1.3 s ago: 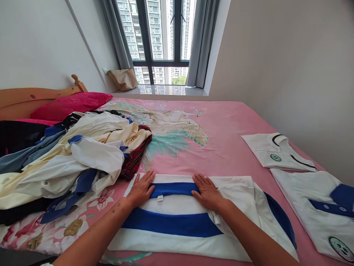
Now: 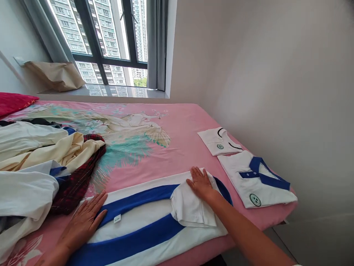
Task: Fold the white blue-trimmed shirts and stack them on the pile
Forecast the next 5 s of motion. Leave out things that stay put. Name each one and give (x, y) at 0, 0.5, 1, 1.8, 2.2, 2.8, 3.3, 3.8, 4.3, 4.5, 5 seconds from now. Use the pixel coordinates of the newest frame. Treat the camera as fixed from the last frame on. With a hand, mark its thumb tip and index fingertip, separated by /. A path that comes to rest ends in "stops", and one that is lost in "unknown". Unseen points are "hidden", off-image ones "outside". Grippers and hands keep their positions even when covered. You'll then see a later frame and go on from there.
white polo shirt with blue trim: (152, 218) (166, 209) (177, 200) (181, 196) (178, 198) (172, 201) (162, 231) stops
left hand: (104, 212)/(108, 196) (136, 190)/(136, 181) (169, 176)/(168, 172) (204, 179)/(203, 170) (205, 180)/(205, 170) (209, 180)/(207, 170) (175, 227)/(180, 208) outside outside outside outside/(60, 245)
right hand: (185, 182)/(186, 172) (209, 170)/(206, 166) (206, 166)/(206, 167) (240, 200)/(234, 203) (237, 202)/(236, 199) (240, 210)/(236, 199) (202, 214)/(195, 198) (159, 247)/(162, 219) outside/(114, 242) outside/(110, 241) (74, 255)/(83, 231)

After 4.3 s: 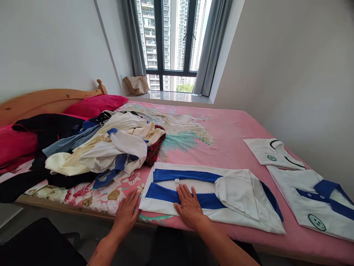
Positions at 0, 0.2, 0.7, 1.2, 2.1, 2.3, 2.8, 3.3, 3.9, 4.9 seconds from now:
white polo shirt with blue trim: (211, 194) (211, 194) (210, 193) (218, 192) (221, 193) (219, 192) (219, 192) (220, 192) (219, 191) (241, 182)
left hand: (137, 204)/(140, 192) (141, 206)/(141, 192) (143, 187)/(148, 177) (172, 175)/(172, 166) (178, 212)/(178, 188) (166, 211)/(169, 194) (161, 211)/(172, 199) (161, 213)/(173, 200) (172, 199)/(165, 186) (254, 184)/(243, 170)
right hand: (175, 202)/(177, 187) (175, 199)/(175, 185) (159, 183)/(160, 174) (179, 171)/(171, 167) (177, 168)/(175, 168) (177, 169)/(176, 168) (177, 166)/(177, 165) (178, 161)/(181, 154) (169, 174)/(172, 165) unknown

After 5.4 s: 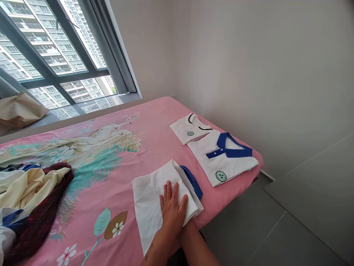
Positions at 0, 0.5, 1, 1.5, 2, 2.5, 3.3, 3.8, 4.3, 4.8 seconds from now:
white polo shirt with blue trim: (165, 199) (165, 199) (167, 197) (167, 199) (166, 200) (167, 202) (162, 213) outside (133, 245) (136, 242)
left hand: (183, 195)/(177, 183) (181, 191)/(177, 181) (186, 201)/(180, 186) (173, 227)/(179, 219) (178, 235)/(185, 222) (184, 227)/(188, 204) (164, 236)/(177, 210) outside outside/(98, 257) outside

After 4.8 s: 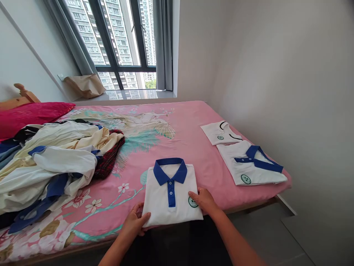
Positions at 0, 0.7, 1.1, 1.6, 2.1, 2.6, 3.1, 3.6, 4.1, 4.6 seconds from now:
white polo shirt with blue trim: (171, 194) (172, 199) (172, 198) (171, 197) (172, 197) (173, 195) (173, 197) (173, 197) (173, 191) (242, 167)
left hand: (153, 212)/(147, 205) (145, 189)/(142, 182) (149, 171)/(149, 168) (150, 171)/(151, 170) (156, 168)/(161, 168) (159, 208)/(160, 190) (152, 213)/(148, 198) unknown
right hand: (190, 193)/(191, 195) (195, 180)/(198, 173) (194, 171)/(193, 166) (192, 168)/(190, 164) (186, 169)/(180, 166) (191, 189)/(192, 176) (197, 206)/(197, 192) (188, 183)/(188, 182) (192, 178)/(187, 178) (268, 177)/(258, 171)

